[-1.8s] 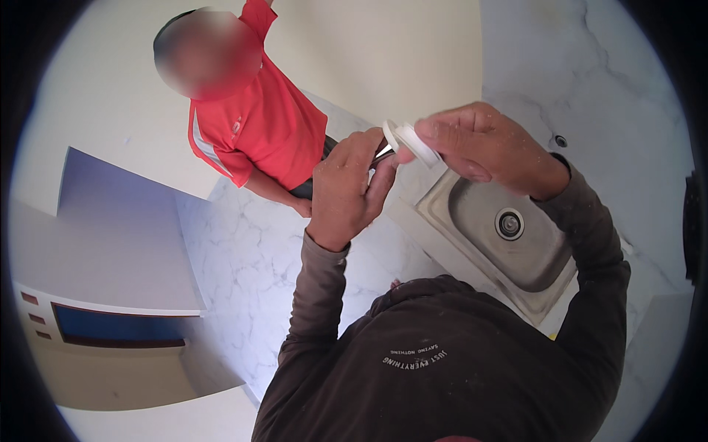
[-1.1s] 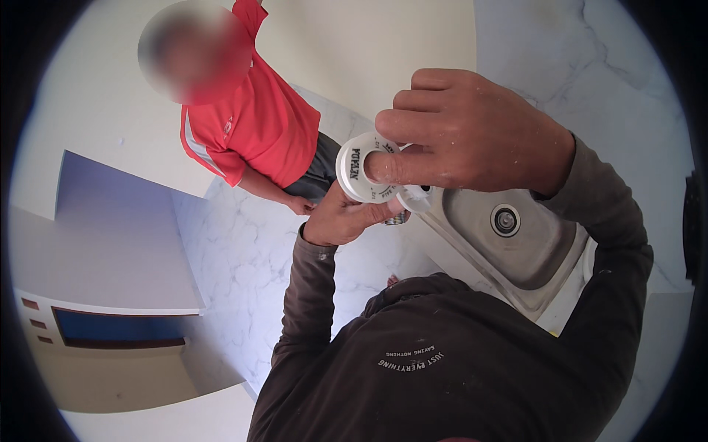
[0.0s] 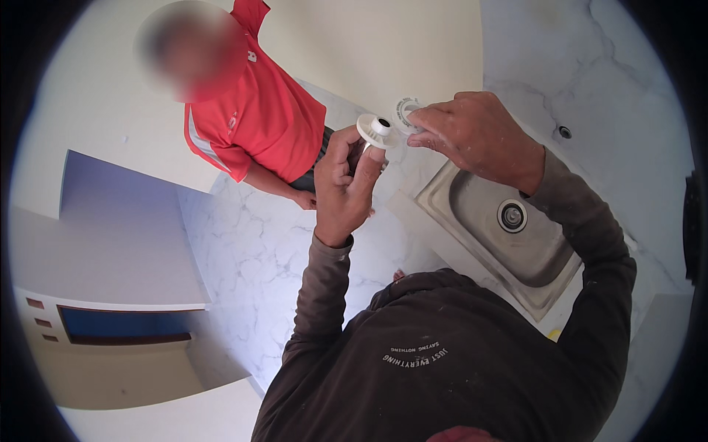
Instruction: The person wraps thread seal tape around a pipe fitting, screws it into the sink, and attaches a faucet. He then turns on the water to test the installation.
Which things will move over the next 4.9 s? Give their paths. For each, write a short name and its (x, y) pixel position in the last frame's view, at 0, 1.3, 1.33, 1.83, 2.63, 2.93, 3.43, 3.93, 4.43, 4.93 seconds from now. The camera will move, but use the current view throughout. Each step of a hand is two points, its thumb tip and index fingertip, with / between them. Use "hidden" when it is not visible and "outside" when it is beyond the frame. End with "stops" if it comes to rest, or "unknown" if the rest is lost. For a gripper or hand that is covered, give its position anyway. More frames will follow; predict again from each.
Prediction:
chrome faucet body with white flange: (371, 141) (412, 178) (411, 178) (378, 156) (398, 148) (404, 157) (436, 184) (536, 222) (633, 175) (650, 119)
white thread seal tape roll: (410, 116) (379, 120) (380, 118) (391, 117) (384, 125) (382, 125) (441, 122) (564, 222) (643, 178) (660, 129)
left hand: (377, 149)/(372, 130) (413, 190)/(422, 169) (414, 190)/(421, 168) (381, 160)/(379, 142) (403, 154)/(401, 138) (407, 168)/(411, 151) (440, 197)/(441, 175) (544, 232)/(534, 210) (639, 186)/(629, 168) (655, 128)/(649, 114)
right hand: (414, 144)/(420, 125) (417, 135)/(391, 121) (416, 133)/(392, 120) (408, 142)/(401, 121) (425, 128)/(411, 137) (422, 132)/(396, 119) (458, 148)/(452, 128) (569, 236)/(567, 225) (647, 186)/(642, 186) (665, 135)/(663, 139)

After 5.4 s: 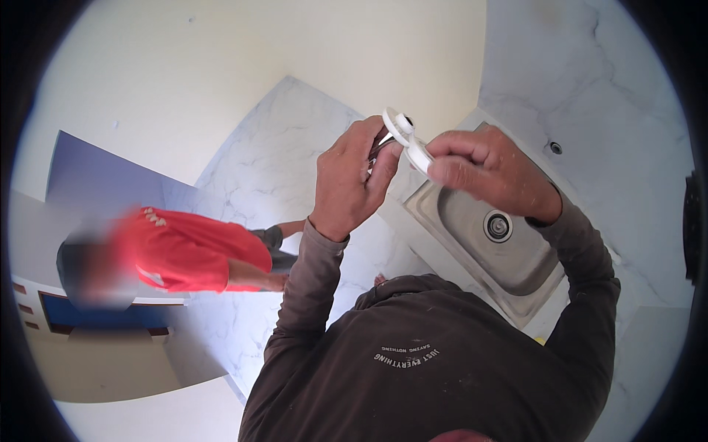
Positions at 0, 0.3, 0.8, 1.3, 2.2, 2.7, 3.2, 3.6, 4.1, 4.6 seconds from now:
chrome faucet body with white flange: (388, 136) (398, 53) (373, 19) (337, 60) (338, 70) (342, 62) (332, 53) (344, 67) (420, 88) (428, 88)
white thread seal tape roll: (420, 158) (446, 74) (424, 8) (373, 64) (326, 38) (356, 43) (353, 48) (511, 140) (549, 248) (548, 241)
left hand: (397, 148)/(390, 123) (400, 56)/(398, 49) (362, 13)/(378, 16) (340, 62)/(340, 58) (339, 77)/(343, 66) (346, 67)/(340, 56) (336, 57)/(331, 48) (342, 63)/(341, 48) (418, 86)/(426, 73) (422, 76)/(430, 76)
right hand: (427, 171)/(442, 178) (454, 85)/(467, 88) (426, 22)/(436, 21) (375, 78)/(383, 72) (348, 50)/(334, 41) (361, 58)/(359, 47) (363, 56)/(367, 58) (505, 146)/(513, 146) (542, 243)/(552, 243) (418, 101)/(440, 95)

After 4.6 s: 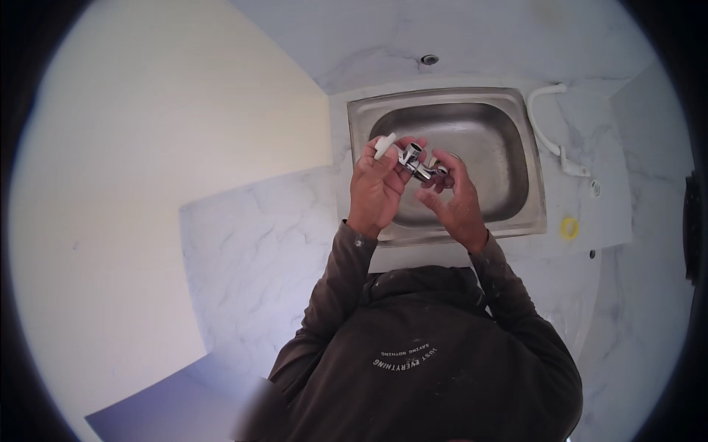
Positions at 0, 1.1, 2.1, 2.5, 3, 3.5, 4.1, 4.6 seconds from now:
chrome faucet body with white flange: (412, 159) (449, 94) (443, 91) (444, 91) (440, 91) (438, 84) (445, 92) (440, 90)
left hand: (391, 149)/(392, 137) (437, 81)/(453, 87) (432, 79)/(450, 87) (433, 80)/(447, 84) (420, 85)/(435, 91) (374, 123)/(377, 115) stops
right hand: (419, 190)/(430, 155) (440, 95)/(452, 88) (454, 89)/(437, 89) (439, 104)/(452, 85) (444, 79)/(429, 90) (428, 93)/(446, 94) (451, 79)/(460, 88) (437, 82)/(435, 93)

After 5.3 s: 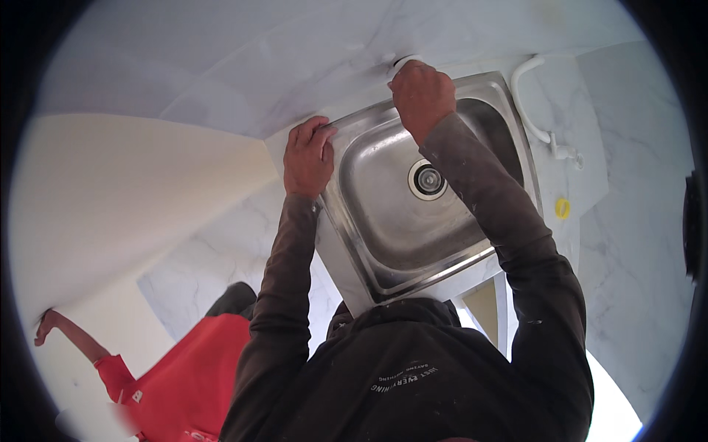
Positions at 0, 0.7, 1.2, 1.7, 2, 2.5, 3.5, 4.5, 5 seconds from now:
chrome faucet body with white flange: (407, 66) (421, 86) (411, 64) (413, 73) (407, 69) (405, 90) (406, 88) (416, 86) (412, 88)
left hand: (327, 141)/(333, 132) (324, 145)/(332, 135) (325, 143)/(332, 133) (398, 95)/(414, 89) (393, 75)/(420, 72) (394, 78)/(407, 94) (383, 76)/(413, 83) (421, 59)/(419, 73) (417, 69)/(416, 90)
right hand: (408, 89)/(410, 90) (418, 60)/(407, 83) (413, 81)/(420, 80) (403, 83)/(429, 80) (395, 78)/(417, 84) (399, 79)/(409, 90) (420, 92)/(431, 93) (454, 146)/(452, 149) (456, 176)/(450, 181)

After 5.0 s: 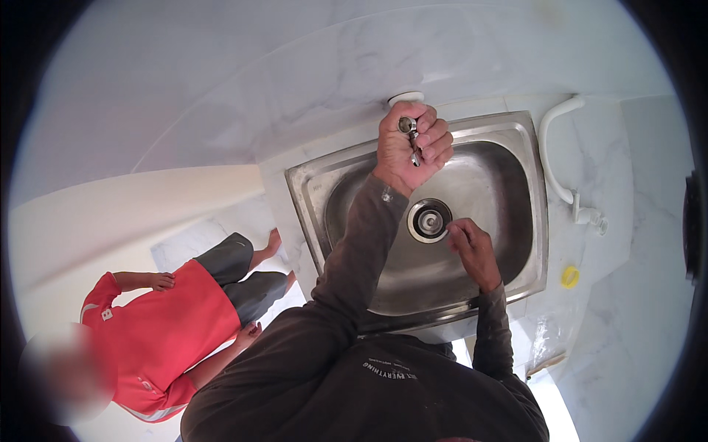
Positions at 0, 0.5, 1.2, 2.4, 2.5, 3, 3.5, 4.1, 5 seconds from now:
chrome faucet body with white flange: (409, 127) (423, 121) (419, 123) (424, 127) (425, 128) (425, 133) stops
left hand: (419, 104)/(414, 129) (426, 97)/(420, 116) (384, 103)/(422, 112) (330, 223)/(328, 212) (329, 221)/(327, 210) (327, 220)/(325, 211) (325, 223)/(321, 211) (338, 280)/(315, 266) (347, 280)/(309, 273)
right hand: (455, 225)/(450, 227) (457, 190)/(453, 191) (449, 184)/(448, 184) (415, 95)/(397, 111) (410, 94)/(395, 109) (424, 89)/(385, 107) (470, 119)/(434, 122) (518, 292)/(520, 282) (438, 108)/(416, 108)

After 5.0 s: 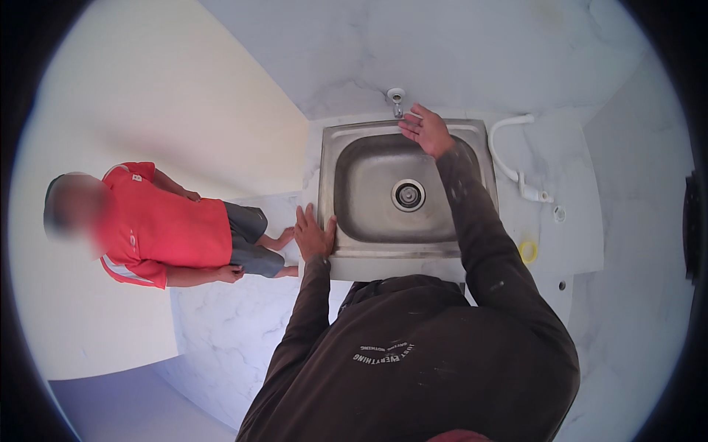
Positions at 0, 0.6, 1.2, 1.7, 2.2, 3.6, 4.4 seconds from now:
left hand: (334, 219)/(309, 205) (334, 228)/(310, 213) (334, 232)/(310, 216) (332, 231)/(309, 214) (330, 228)/(309, 213) (324, 237)/(300, 224) (328, 236)/(303, 225)
right hand: (416, 105)/(408, 110) (405, 95)/(391, 102) (409, 98)/(398, 107) (399, 96)/(396, 103) (401, 95)/(393, 101) (424, 128)/(417, 125) (489, 232)/(494, 219)

